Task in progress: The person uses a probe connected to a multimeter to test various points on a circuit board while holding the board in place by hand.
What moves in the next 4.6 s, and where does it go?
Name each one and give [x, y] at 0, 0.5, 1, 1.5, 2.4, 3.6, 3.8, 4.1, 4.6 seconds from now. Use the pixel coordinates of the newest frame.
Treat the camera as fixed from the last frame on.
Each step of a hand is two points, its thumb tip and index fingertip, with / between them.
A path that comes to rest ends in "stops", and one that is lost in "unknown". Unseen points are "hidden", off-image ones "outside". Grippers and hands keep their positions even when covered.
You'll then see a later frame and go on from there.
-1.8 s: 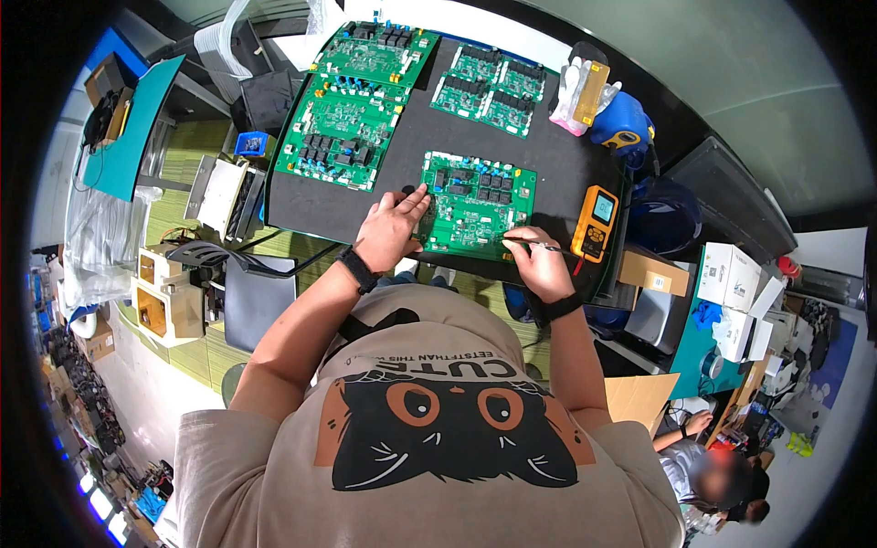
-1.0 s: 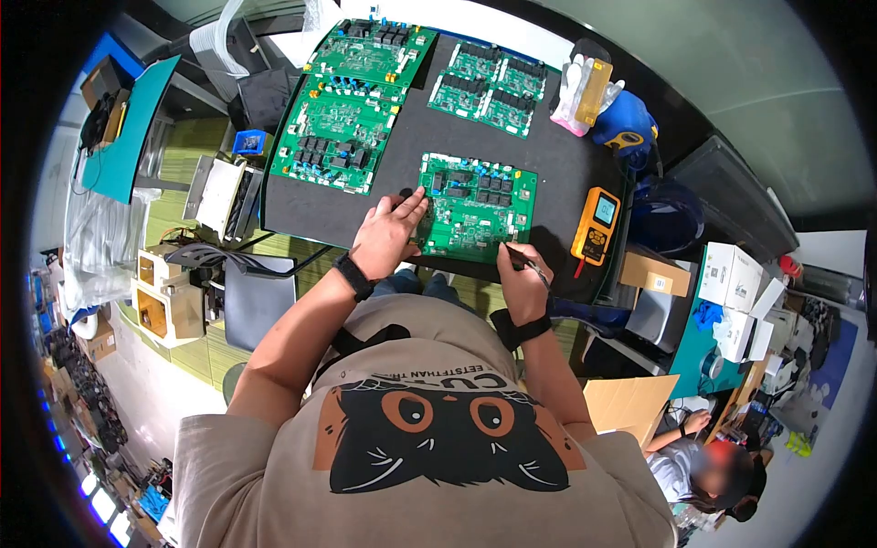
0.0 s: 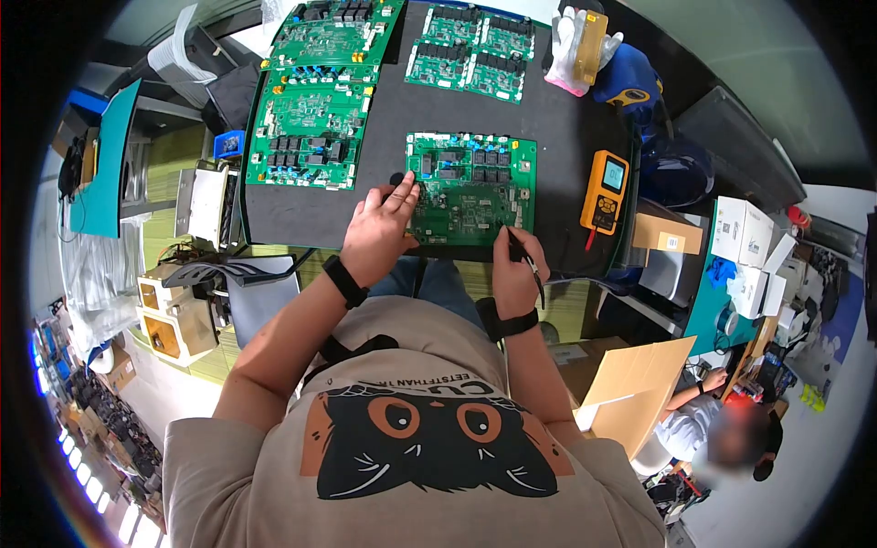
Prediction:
black test probe: [523, 252] [516, 253] [511, 258] [512, 254] [536, 248] [555, 216] [556, 213] [555, 201] [555, 187]
right hand: [503, 232]/[509, 229] [498, 235]/[506, 230] [497, 233]/[505, 230] [497, 232]/[503, 229] [517, 228]/[524, 223] [534, 211]/[536, 204] [533, 208]/[535, 201] [531, 199]/[532, 193] [533, 189]/[532, 185]

